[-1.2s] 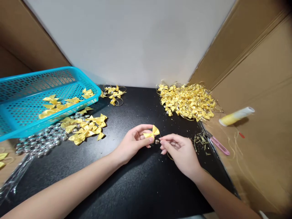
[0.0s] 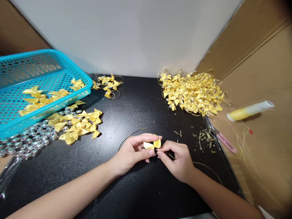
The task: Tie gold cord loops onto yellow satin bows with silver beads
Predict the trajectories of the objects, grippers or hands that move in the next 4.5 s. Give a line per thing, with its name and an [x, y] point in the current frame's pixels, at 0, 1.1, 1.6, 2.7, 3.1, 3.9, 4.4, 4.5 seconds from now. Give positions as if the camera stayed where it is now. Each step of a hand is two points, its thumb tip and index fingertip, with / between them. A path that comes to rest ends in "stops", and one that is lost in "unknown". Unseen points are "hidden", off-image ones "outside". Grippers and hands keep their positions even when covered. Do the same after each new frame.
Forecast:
yellow satin bow: [153, 145] [156, 152] [157, 148] [159, 152] [155, 143] [158, 143] [159, 145] [159, 145]
left hand: [156, 153]/[159, 140] [155, 149]/[154, 133] [160, 162]/[154, 153] [153, 154]/[161, 153] [156, 153]/[156, 142] [159, 147]/[153, 146] [160, 151]/[151, 151] [160, 152]/[152, 151]
right hand: [159, 152]/[160, 157] [160, 150]/[158, 153] [170, 136]/[168, 138] [167, 139]/[167, 141] [167, 145]/[167, 149] [160, 155]/[165, 165] stops

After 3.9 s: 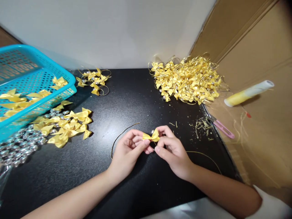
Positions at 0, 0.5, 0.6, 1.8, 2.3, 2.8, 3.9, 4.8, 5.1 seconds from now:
yellow satin bow: [151, 137] [152, 139] [152, 139] [153, 140] [154, 145] [153, 149] [152, 142] [151, 140] [149, 138]
long yellow thread with needle: [201, 153] [200, 153] [200, 153] [199, 153] [199, 153] [200, 154] [204, 156] [190, 128] [179, 123]
left hand: [152, 141]/[146, 140] [153, 145]/[145, 146] [153, 146]/[146, 146] [150, 146]/[146, 149] [149, 149]/[150, 157] [150, 149]/[150, 139] [153, 148]/[155, 138] [152, 146]/[155, 136] [149, 143]/[153, 133]
right hand: [154, 148]/[160, 158] [154, 147]/[158, 157] [154, 146]/[159, 157] [154, 147]/[160, 157] [156, 147]/[155, 155] [155, 144]/[152, 151] [158, 141]/[156, 143] [281, 89]/[282, 98] [236, 108]/[244, 98]

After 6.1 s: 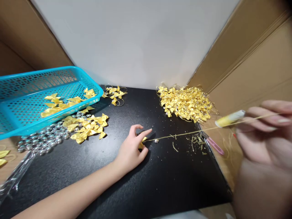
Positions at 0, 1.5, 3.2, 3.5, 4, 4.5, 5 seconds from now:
yellow satin bow: [142, 143] [152, 139] [152, 139] [152, 139] [150, 141] [149, 138] [152, 132]
silver bead: [156, 141] [153, 121] [147, 140] [147, 140] [144, 141] hidden hidden
long yellow thread with needle: [208, 129] [161, 146] [129, 132] [152, 125] [189, 115] [199, 114] [187, 115]
left hand: [144, 147]/[152, 132] [152, 124]/[148, 112] [105, 93]/[106, 93] [152, 125]/[153, 117] [151, 144]/[151, 138] [148, 141]/[150, 140] [152, 132]/[149, 133]
right hand: [286, 110]/outside [154, 126]/[166, 126] [144, 136]/[139, 122] [152, 127]/[149, 130] [244, 76]/[206, 77] [289, 64]/[285, 63] [242, 78]/[245, 95]

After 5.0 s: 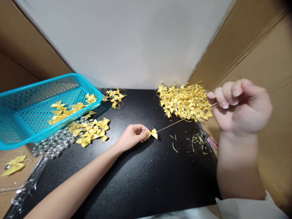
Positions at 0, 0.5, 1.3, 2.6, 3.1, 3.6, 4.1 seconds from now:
long yellow thread with needle: [182, 120] [155, 142] [165, 130] [165, 139] [158, 141] [191, 117] hidden
left hand: [151, 134]/[149, 135] [153, 134]/[151, 133] [153, 138]/[150, 138] [151, 141]/[154, 142] [151, 141]/[154, 144] [148, 136]/[149, 138] [151, 136]/[153, 137]
right hand: [238, 82]/[241, 100] [158, 134]/[167, 143] [158, 138]/[166, 145] [155, 135]/[153, 136] [158, 133]/[155, 135] [237, 93]/[241, 95] unknown

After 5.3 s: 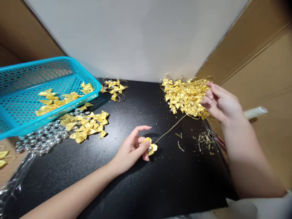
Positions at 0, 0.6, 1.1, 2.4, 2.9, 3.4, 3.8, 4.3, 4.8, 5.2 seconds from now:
yellow satin bow: [150, 146] [148, 145] [148, 144] [149, 145] [144, 156] [151, 161] [152, 157] [158, 166] [154, 168] [154, 168]
silver bead: [150, 148] [149, 145] [147, 142] [146, 146] hidden hidden hidden hidden [154, 171] [154, 171]
long yellow thread with needle: [177, 123] [167, 130] [166, 130] [166, 131] [168, 134] [162, 127] [159, 122] [151, 123] stops
short gold cord: [119, 143] [119, 143] [119, 143] [119, 143] [119, 143] [119, 143] [119, 143] [119, 143] [135, 138] [124, 131]
left hand: [150, 141]/[149, 130] [150, 145]/[151, 144] [149, 141]/[148, 146] [152, 148]/[155, 146] [148, 157]/[148, 158] [150, 167]/[156, 165] [151, 163]/[155, 162] [164, 177]/[160, 164] [129, 139]/[127, 139] [118, 131]/[117, 137]
right hand: [206, 89]/[204, 86] [154, 145]/[150, 149] [154, 148]/[149, 148] [156, 151]/[151, 152] [195, 107]/[193, 113] [181, 73]/[180, 76] [170, 71]/[169, 75] [145, 91]/[147, 91] [138, 141]/[142, 137] [127, 128]/[129, 127]

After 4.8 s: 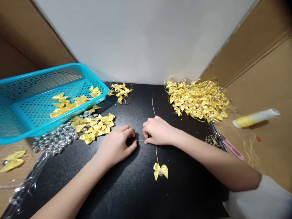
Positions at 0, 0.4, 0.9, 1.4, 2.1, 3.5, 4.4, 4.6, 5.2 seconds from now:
short gold cord: [141, 141] [130, 134] [149, 137] [156, 142] [156, 144] [158, 154] [157, 160] [157, 159] [157, 155]
left hand: [136, 141]/[133, 141] [125, 133]/[123, 139] [137, 138]/[137, 143] [150, 140]/[152, 144] [152, 145]/[152, 143] [157, 150]/[153, 154] [155, 151]/[154, 150] stops
right hand: [144, 143]/[147, 140] [133, 130]/[135, 129] [157, 135]/[158, 140] [162, 144]/[158, 146] [161, 145]/[164, 146] [158, 149]/[163, 149] [160, 150]/[156, 150] [160, 151]/[156, 149] [161, 147]/[156, 146]

